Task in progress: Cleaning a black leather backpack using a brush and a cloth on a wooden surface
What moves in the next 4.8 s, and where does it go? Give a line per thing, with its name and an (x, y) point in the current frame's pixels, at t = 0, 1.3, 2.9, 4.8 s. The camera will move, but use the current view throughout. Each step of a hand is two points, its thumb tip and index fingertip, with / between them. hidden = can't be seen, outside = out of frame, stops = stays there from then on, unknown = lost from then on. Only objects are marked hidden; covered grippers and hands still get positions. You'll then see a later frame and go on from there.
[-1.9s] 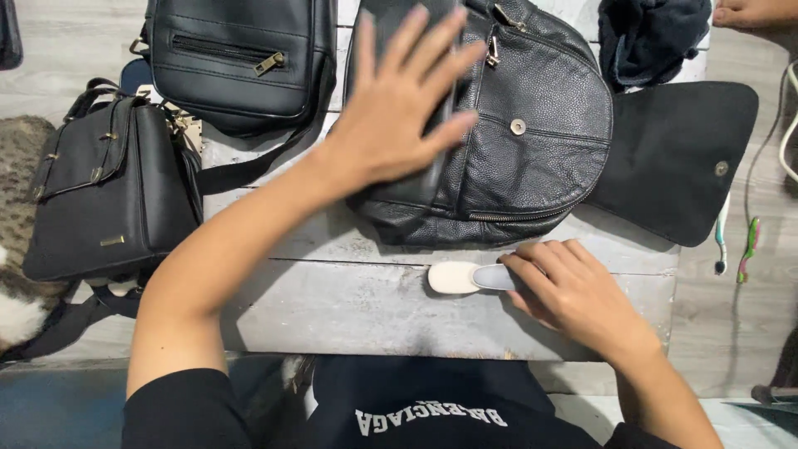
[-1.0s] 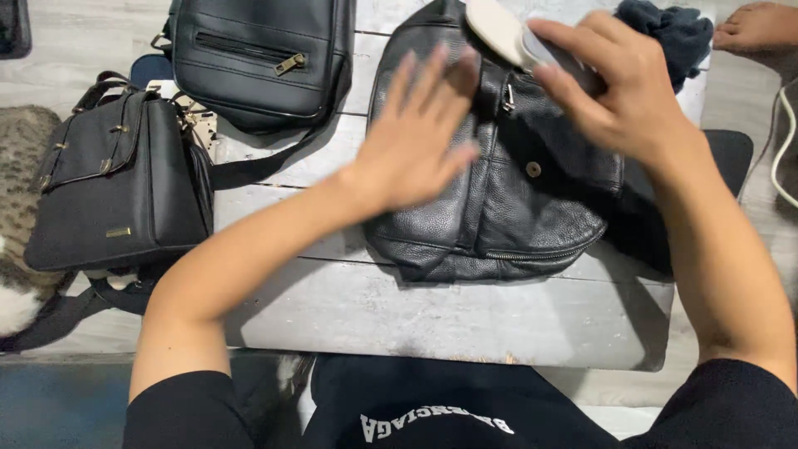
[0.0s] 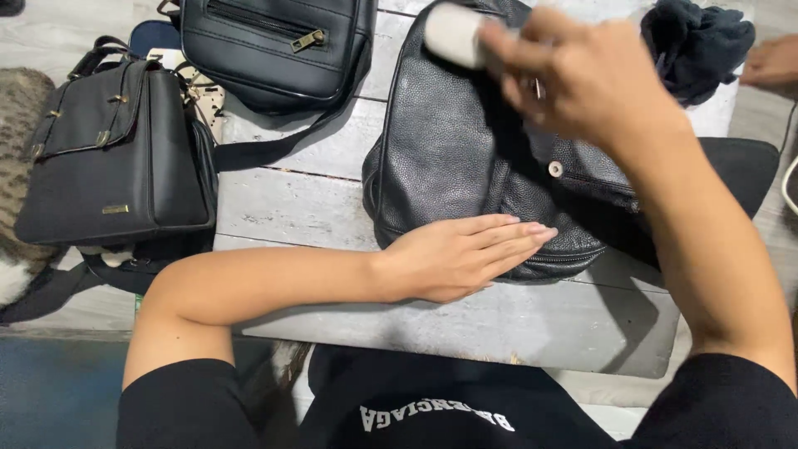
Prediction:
white cleaning brush: (486, 47) (420, 232) hidden (512, 1)
left hand: (492, 270)/(542, 245) (479, 264)/(511, 252) (498, 285)/(534, 274) (499, 286)/(538, 274)
right hand: (501, 80)/(478, 43) (435, 237)/(406, 207) unknown

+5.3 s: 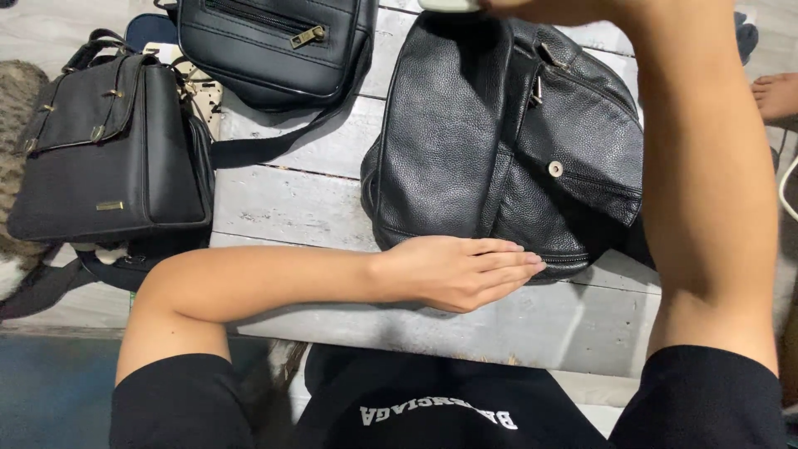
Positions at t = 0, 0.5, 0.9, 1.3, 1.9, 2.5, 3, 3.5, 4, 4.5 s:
black pebbled leather backpack: (501, 147) (501, 147) (501, 147) (503, 136) (507, 126) stops
white cleaning brush: (492, 21) (469, 40) (458, 258) (513, 178) (513, 165) (462, 212) (449, 215) (409, 223) (406, 229) (545, 75)
left hand: (494, 285)/(531, 276) (495, 301)/(529, 285) (453, 50)/(440, 4) (487, 48)/outside (527, 73)/outside (526, 86)/(502, 5) (527, 85)/(496, 13) (526, 86)/(495, 12) (526, 87)/(495, 11) (443, 79)/(442, 17)

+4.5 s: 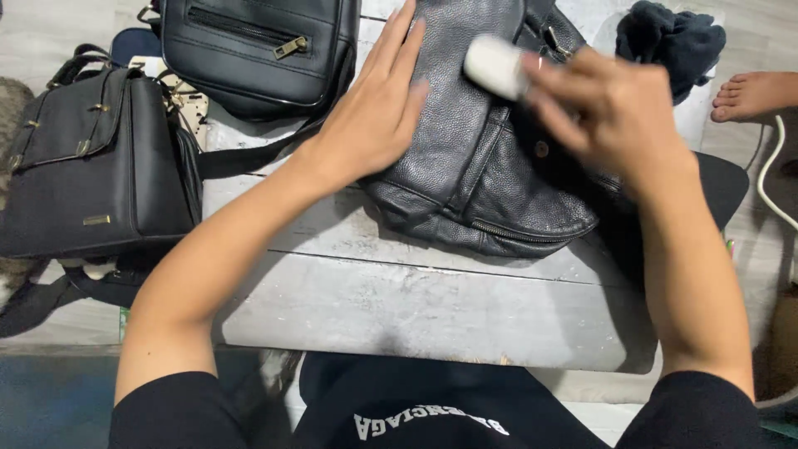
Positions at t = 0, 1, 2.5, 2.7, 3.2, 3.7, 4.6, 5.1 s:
white cleaning brush: (526, 77) (452, 51) (525, 53) (466, 140) (487, 144) (460, 87) (464, 168) (327, 149)
left hand: (427, 84)/(424, 24) (308, 13)/outside (314, 13)/outside (315, 10)/outside (316, 10)/outside (316, 12)/outside (468, 173)/(484, 119) (324, 185)/(290, 158)
right hand: (534, 96)/(524, 66) (458, 65)/(445, 36) (532, 68)/(523, 34) (479, 159)/(458, 127) (504, 164)/(477, 129) (470, 107)/(452, 75) (478, 188)/(483, 146) (645, 54)/(691, 6)

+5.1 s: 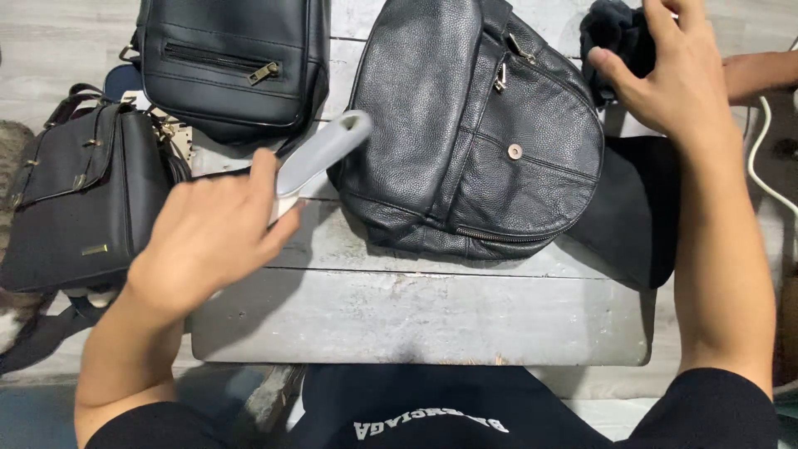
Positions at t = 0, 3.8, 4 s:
black pebbled leather backpack: (468, 127) (469, 144) (470, 143)
white cleaning brush: (299, 168) (314, 207) (314, 207)
dark navy cloth: (617, 47) hidden (382, 198)
left hand: (298, 204)/(265, 180) (389, 29)/(380, 51) (391, 30)/(375, 50)

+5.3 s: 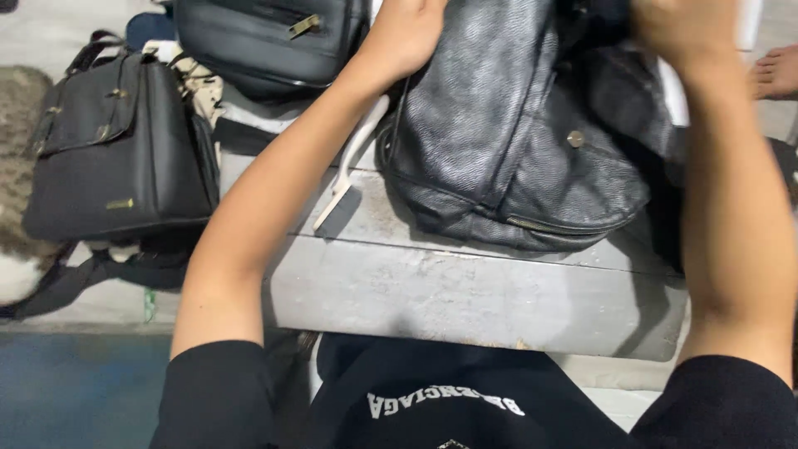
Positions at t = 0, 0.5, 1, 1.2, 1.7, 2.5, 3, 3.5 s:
black pebbled leather backpack: (517, 122) (534, 119) (534, 119) (534, 119) (534, 119) (554, 119) (543, 125) (545, 124)
white cleaning brush: (347, 172) (347, 172) (356, 165) (356, 145) (345, 139) (353, 160) stops
dark navy cloth: hidden (672, 40) (741, 43) stops
left hand: outside/(407, 18) (434, 32)/(415, 28) (362, 148)/(356, 133) (365, 140)/(354, 128) (349, 134)/(342, 101) (359, 157)/(340, 133) (361, 150)/(343, 137) (361, 149)/(341, 135)

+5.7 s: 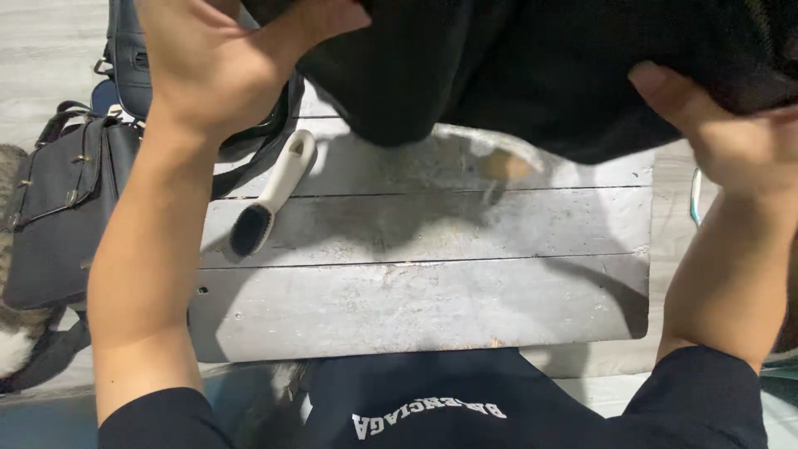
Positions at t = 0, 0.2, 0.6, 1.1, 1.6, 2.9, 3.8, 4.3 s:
black pebbled leather backpack: (511, 62) (474, 40) (427, 153) (442, 149) (437, 148) (434, 147) stops
right hand: (647, 63)/(698, 13) (626, 101)/(729, 55) (569, 195)/(555, 215) (556, 197)/(545, 203) (582, 174)/(578, 151) (562, 266)/(544, 251) (544, 283)/(531, 265) (550, 133)/(576, 113)

